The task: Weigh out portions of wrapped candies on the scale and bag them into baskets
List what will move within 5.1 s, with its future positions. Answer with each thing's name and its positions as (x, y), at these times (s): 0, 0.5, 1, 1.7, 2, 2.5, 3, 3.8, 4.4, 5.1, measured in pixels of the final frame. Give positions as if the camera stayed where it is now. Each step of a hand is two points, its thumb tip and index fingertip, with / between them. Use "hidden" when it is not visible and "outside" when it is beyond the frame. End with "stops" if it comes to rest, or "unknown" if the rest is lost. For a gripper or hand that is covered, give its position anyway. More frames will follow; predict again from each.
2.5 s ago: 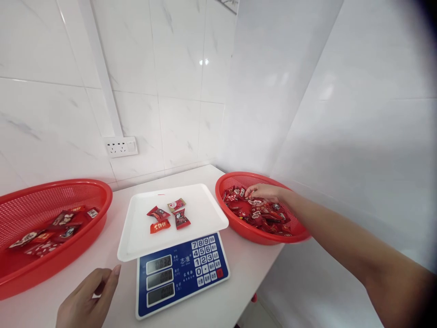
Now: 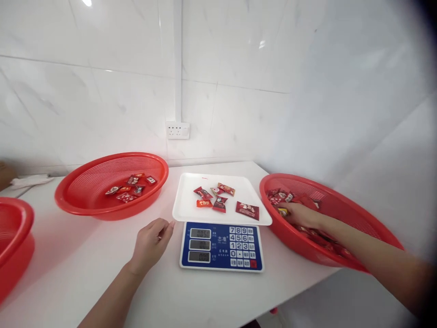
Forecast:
red candy packet with white dots: hidden hidden (293, 195) (214, 211) stops
yellow wrapped candy: hidden hidden hidden hidden hidden (280, 182) (230, 207) stops

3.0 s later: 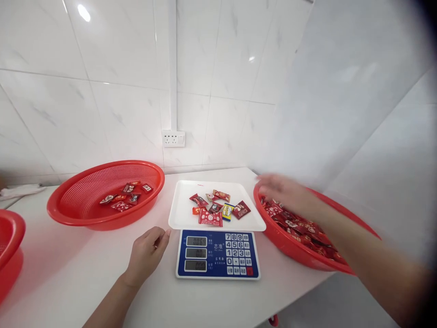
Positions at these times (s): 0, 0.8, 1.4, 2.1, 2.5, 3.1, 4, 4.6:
red candy packet with white dots: (210, 219) (210, 219) (210, 219) (210, 219) (210, 219) (202, 214) (189, 212) hidden
small red and black wrapped candy: (215, 208) (215, 208) (215, 208) (215, 208) (215, 208) (215, 208) (215, 208) (205, 208)
left hand: (168, 233)/(161, 245) (167, 232)/(160, 244) (166, 232)/(159, 245) (164, 229)/(160, 242) (193, 223)/(196, 213) (193, 221)/(196, 215) (202, 212)/(196, 204) (207, 206)/(198, 201)
right hand: (265, 186)/(259, 176) (203, 225)/(200, 198) (213, 205)/(209, 201) (262, 239)/(256, 242) (276, 248)/(269, 255) (279, 250)/(271, 256) (274, 250)/(269, 256) (273, 250)/(268, 257)

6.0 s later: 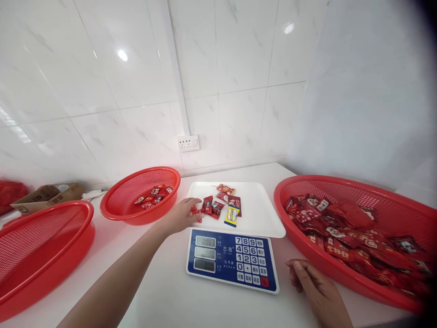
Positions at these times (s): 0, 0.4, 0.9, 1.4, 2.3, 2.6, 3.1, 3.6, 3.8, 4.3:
red candy packet with white dots: (196, 214) (188, 213) (188, 213) (188, 213) (196, 215) (190, 215) (183, 215) stops
left hand: (204, 214)/(203, 203) (232, 216)/(226, 200) (227, 204)/(226, 196) (210, 188)/(214, 187) (204, 217)/(211, 202) (207, 214)/(206, 201) (244, 217)/(241, 205) (243, 201)/(236, 197) (221, 195)/(221, 192) (162, 220)/(162, 211)

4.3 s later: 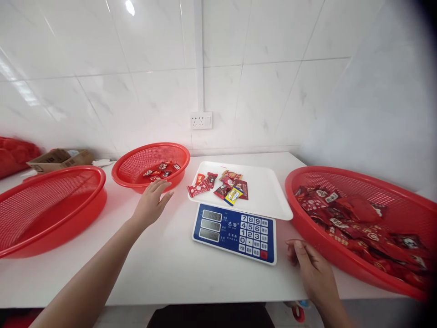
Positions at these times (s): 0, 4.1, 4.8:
red plastic basket: (151, 167) hidden (124, 191)
right hand: (294, 240)/(287, 244) (284, 242)/(282, 246) (287, 240)/(283, 245)

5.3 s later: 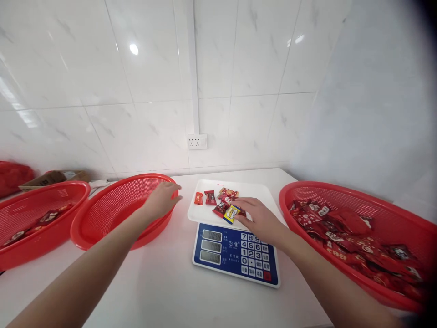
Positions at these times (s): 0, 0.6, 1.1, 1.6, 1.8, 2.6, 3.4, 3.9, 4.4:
red candy packet with white dots: (166, 209) (121, 216) stops
yellow wrapped candy: (231, 213) (236, 208) (237, 206) (241, 206) (241, 207) (203, 181) (158, 218) stops
large maroon candy packet: hidden hidden hidden hidden hidden (239, 209) (208, 202) (192, 198) hidden
left hand: (181, 195)/(180, 189) (219, 199)/(220, 190) (210, 199)/(219, 191) (232, 213)/(229, 195) (223, 207)/(230, 198) (206, 184)/(201, 189) (145, 235)/(143, 227) (145, 238)/(149, 232) (142, 238)/(142, 230)
right hand: (238, 214)/(230, 205) (238, 211)/(230, 198) (237, 211)/(230, 196) (240, 204)/(234, 196) (241, 206)/(235, 198) (226, 194)/(224, 181) (226, 198)/(228, 197) (177, 185)/(179, 183) (206, 180)/(205, 179)

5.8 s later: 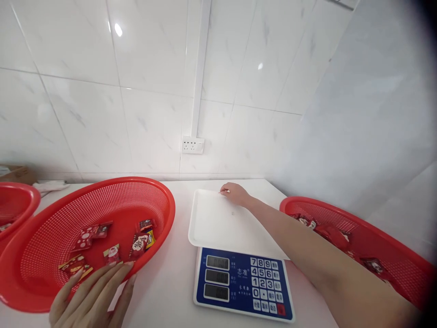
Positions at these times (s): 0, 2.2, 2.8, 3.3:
red plastic basket: (85, 241) (160, 233) stops
left hand: (123, 282)/(127, 270) (229, 246)/(225, 221) (209, 211)/(197, 197) unknown
right hand: (223, 192)/(221, 194) (326, 275)/(309, 251) (373, 306)/(330, 254) (349, 253)/(345, 242)

